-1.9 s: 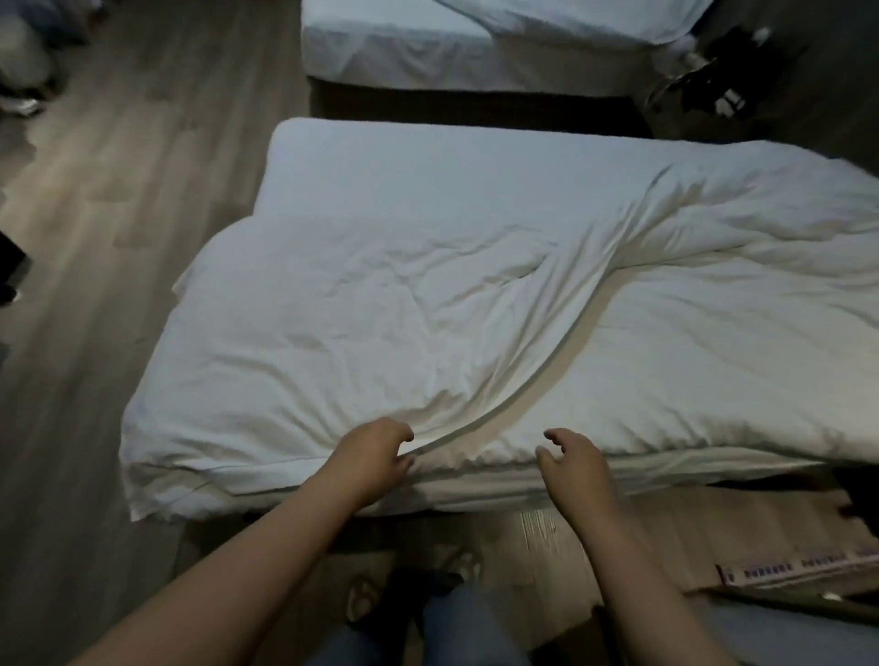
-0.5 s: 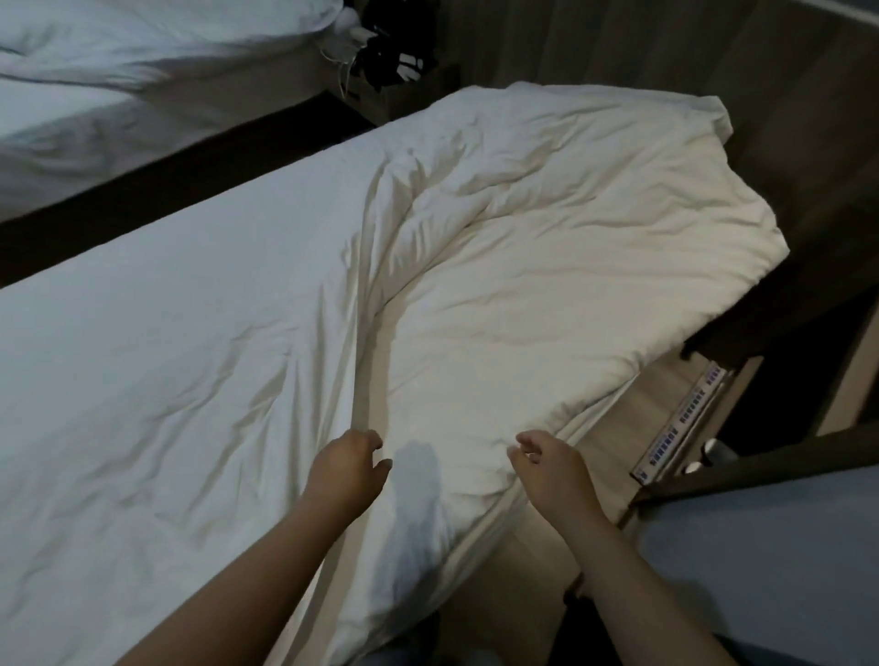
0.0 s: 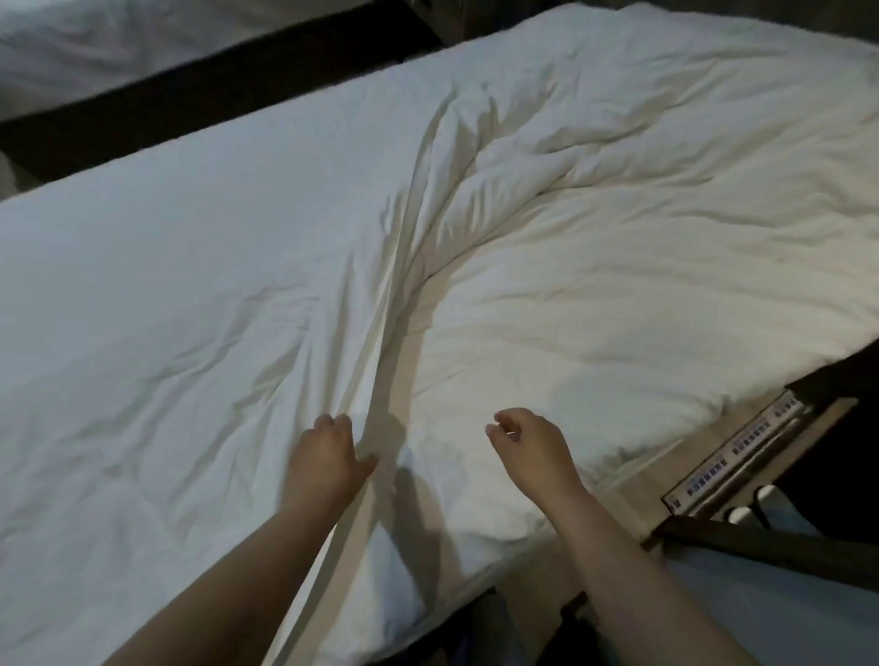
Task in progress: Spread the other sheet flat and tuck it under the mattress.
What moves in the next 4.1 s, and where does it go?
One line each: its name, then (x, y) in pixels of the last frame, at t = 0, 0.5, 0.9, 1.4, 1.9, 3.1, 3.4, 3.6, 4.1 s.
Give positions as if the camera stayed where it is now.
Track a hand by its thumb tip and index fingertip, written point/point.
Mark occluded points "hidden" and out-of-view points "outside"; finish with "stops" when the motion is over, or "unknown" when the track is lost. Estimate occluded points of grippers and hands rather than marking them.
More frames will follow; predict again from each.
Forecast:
white duvet: (385, 343) (365, 368) (364, 367) (423, 340) (450, 364) (517, 305) stops
left hand: (378, 452)/(346, 433) (344, 428)/(342, 438) (355, 430)/(358, 440) (416, 440)/(417, 443) (475, 516)/(472, 520) (490, 495)/(488, 477) (517, 511)/(515, 490) (564, 532)/(563, 507) (817, 581)/(800, 545)
right hand: (490, 424)/(495, 415) (407, 357)/(414, 375) (393, 328)/(399, 340) (508, 356)/(511, 377) (576, 462)/(573, 484) (589, 501)/(588, 507) (639, 558)/(638, 565) (712, 587)/(705, 595) outside

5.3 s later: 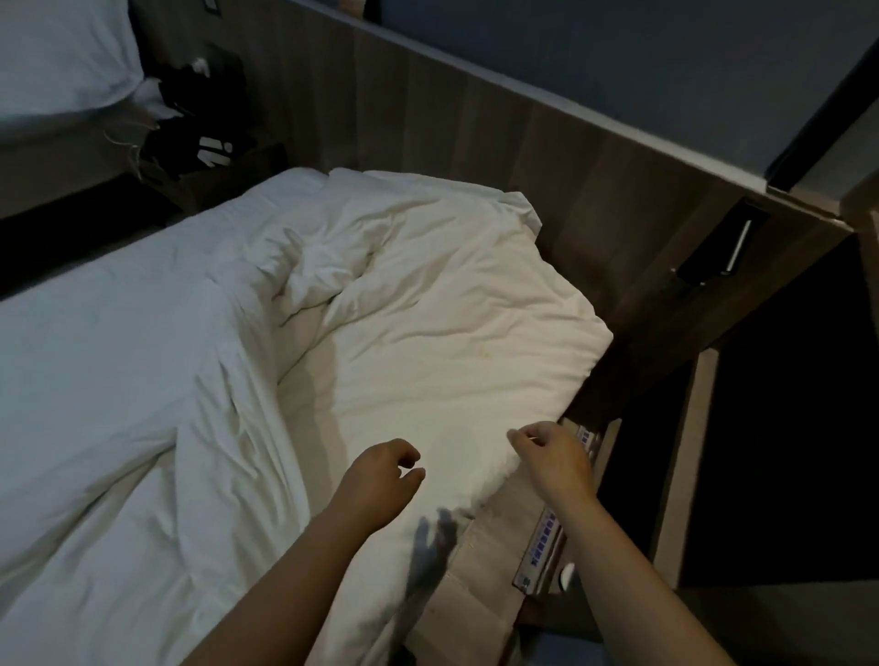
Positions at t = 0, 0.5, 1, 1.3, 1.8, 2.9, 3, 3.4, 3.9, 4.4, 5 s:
white duvet: (254, 453) (254, 453) (254, 453) (256, 492) (270, 495) (324, 438) (327, 435) (327, 439) (326, 443) (329, 414) (329, 414)
left hand: (419, 463)/(417, 453) (292, 478)/(289, 471) (273, 543)/(256, 546) (290, 550)/(268, 551) (288, 543)/(289, 557) (359, 484)/(346, 456) (361, 478)/(348, 451) (382, 480)/(366, 459) (382, 466)/(369, 443) (399, 438)/(394, 427) (444, 397)/(439, 389)
right hand: (511, 425)/(514, 438) (376, 390)/(384, 398) (294, 421)/(317, 433) (266, 424)/(293, 439) (323, 384)/(338, 401) (429, 387)/(439, 406) (463, 392)/(466, 414) (440, 406)/(451, 403) (472, 402)/(474, 412) (489, 412)/(499, 411) (534, 371)/(539, 373)

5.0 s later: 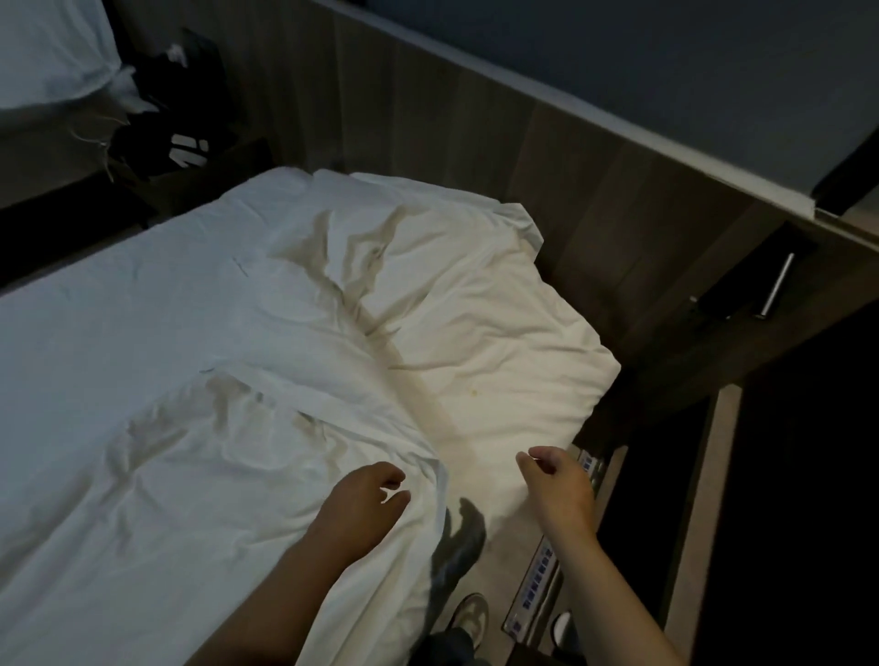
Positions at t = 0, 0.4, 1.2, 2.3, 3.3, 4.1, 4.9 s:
white duvet: (288, 460) (288, 460) (288, 460) (352, 393) (360, 365) (400, 325) (405, 295)
left hand: (407, 485)/(404, 469) (463, 426)/(458, 417) (366, 396)/(361, 398) (307, 304)/(278, 337) (351, 283)/(321, 276) (428, 257)/(400, 255) (432, 225)/(394, 214)
right hand: (522, 449)/(529, 447) (559, 384)/(560, 387) (471, 331)/(475, 339) (395, 284)/(405, 295) (340, 203)/(367, 225) (455, 183)/(460, 206) (447, 152)/(441, 152)

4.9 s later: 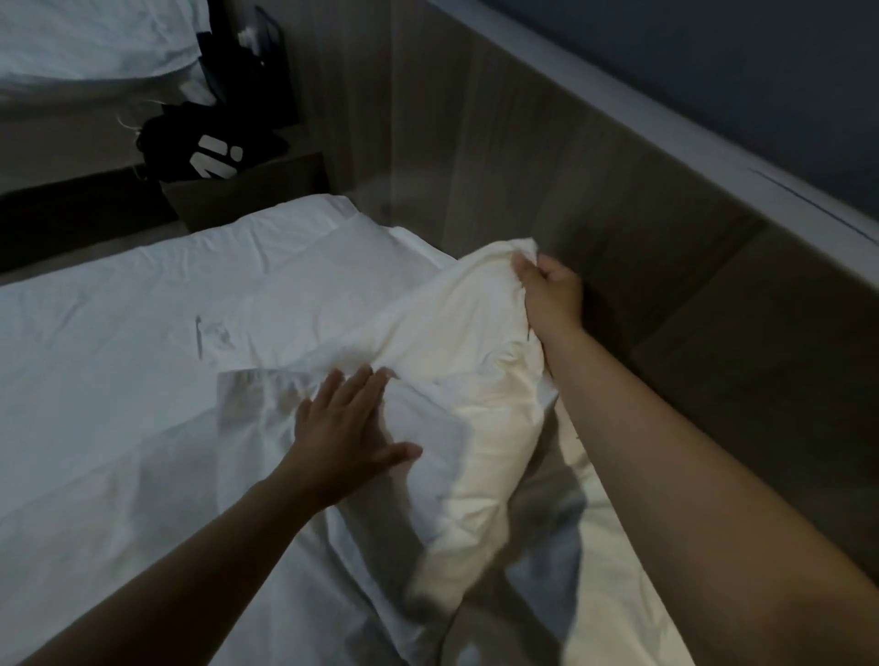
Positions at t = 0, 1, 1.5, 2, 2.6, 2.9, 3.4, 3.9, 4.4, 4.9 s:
white duvet: (357, 522) outside outside outside outside (415, 643) (409, 607) (414, 582) (396, 548) (283, 622)
left hand: (420, 448)/(381, 364) (288, 620)/(254, 636) (335, 640)/(312, 615) outside/(490, 656) outside outside outside outside/(562, 645) outside/(543, 602) outside
right hand: (517, 266)/(507, 265) (410, 656)/(435, 589) outside outside outside outside outside outside outside outside

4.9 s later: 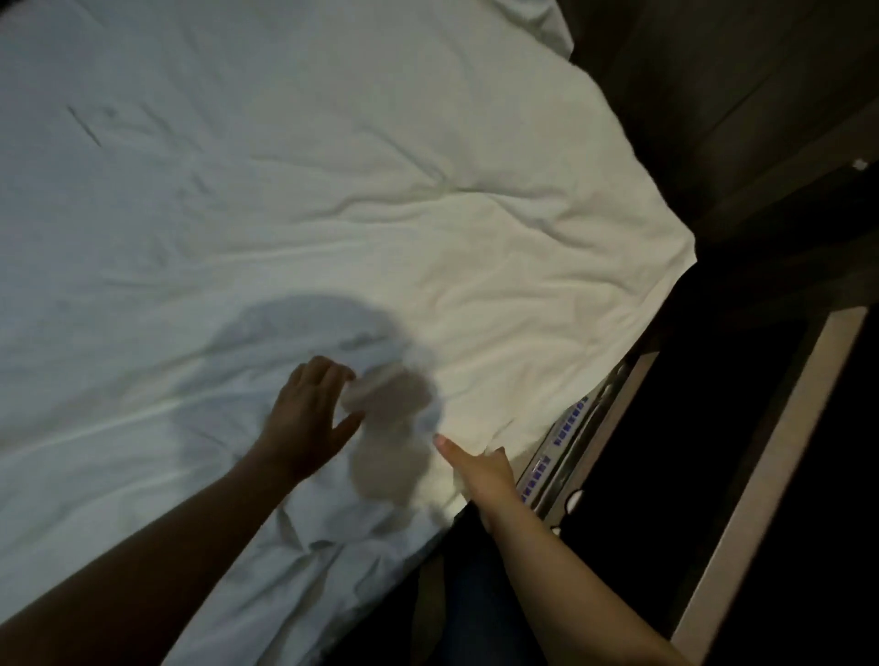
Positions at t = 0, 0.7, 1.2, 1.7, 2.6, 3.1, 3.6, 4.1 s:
white duvet: (302, 330) (273, 406) (258, 428) (279, 439) (322, 356) (322, 356) (322, 356) (429, 209)
left hand: (365, 411)/(348, 386) (327, 602)/(300, 528) outside/(253, 653) (271, 586)/(256, 537) (335, 390)/(333, 372) (512, 194)/(517, 137) (538, 168)/(550, 85) (562, 157)/(525, 128)
right hand: (433, 432)/(485, 448) (334, 558)/(363, 552) (369, 555)/(368, 578) (357, 548)/(344, 490) (483, 346)/(489, 324) (566, 196)/(628, 151) (572, 208)/(605, 195) (578, 203)/(598, 231)

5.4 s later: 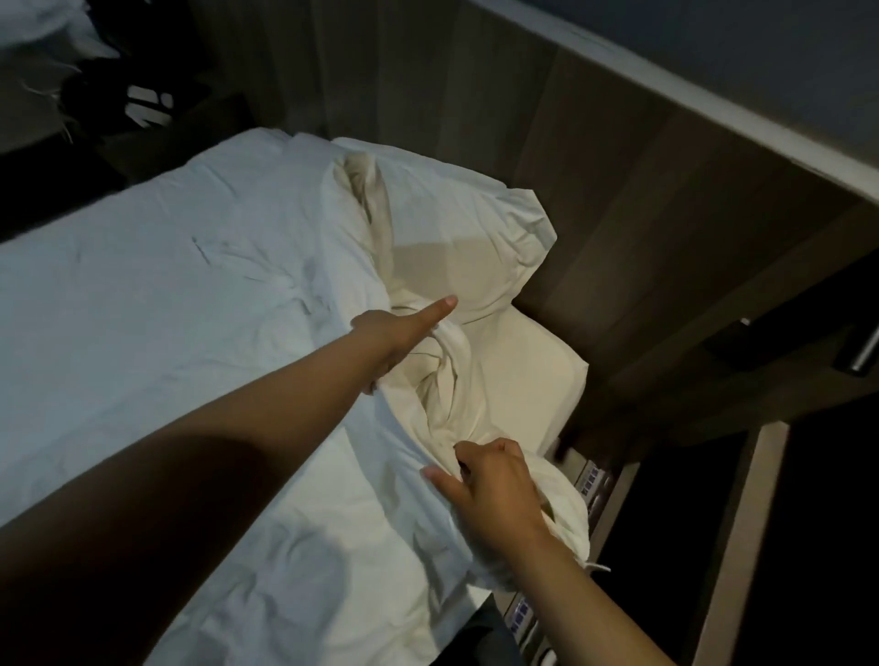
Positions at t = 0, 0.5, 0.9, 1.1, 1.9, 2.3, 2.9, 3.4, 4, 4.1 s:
white duvet: (309, 481) (340, 466) (315, 475) (307, 479) (309, 468) (301, 492) (323, 479) (260, 547) outside outside
left hand: (465, 294)/(383, 330) (448, 347)/(370, 332) (419, 340)/(376, 360) (383, 342)/(380, 369) (351, 362)/(357, 390) (361, 364)/(364, 384) (391, 365)/(361, 376) (293, 420)/(266, 427) (161, 564)/(176, 617) (186, 567)/(180, 612)
right hand: (428, 461)/(463, 483) (457, 471)/(486, 486) (427, 412)/(459, 366) (419, 403)/(462, 343) (476, 289)/(464, 311) (405, 401)/(440, 350) (442, 437)/(441, 422) (388, 420)/(406, 383) (261, 543)/(276, 481) (263, 546)/(278, 485)

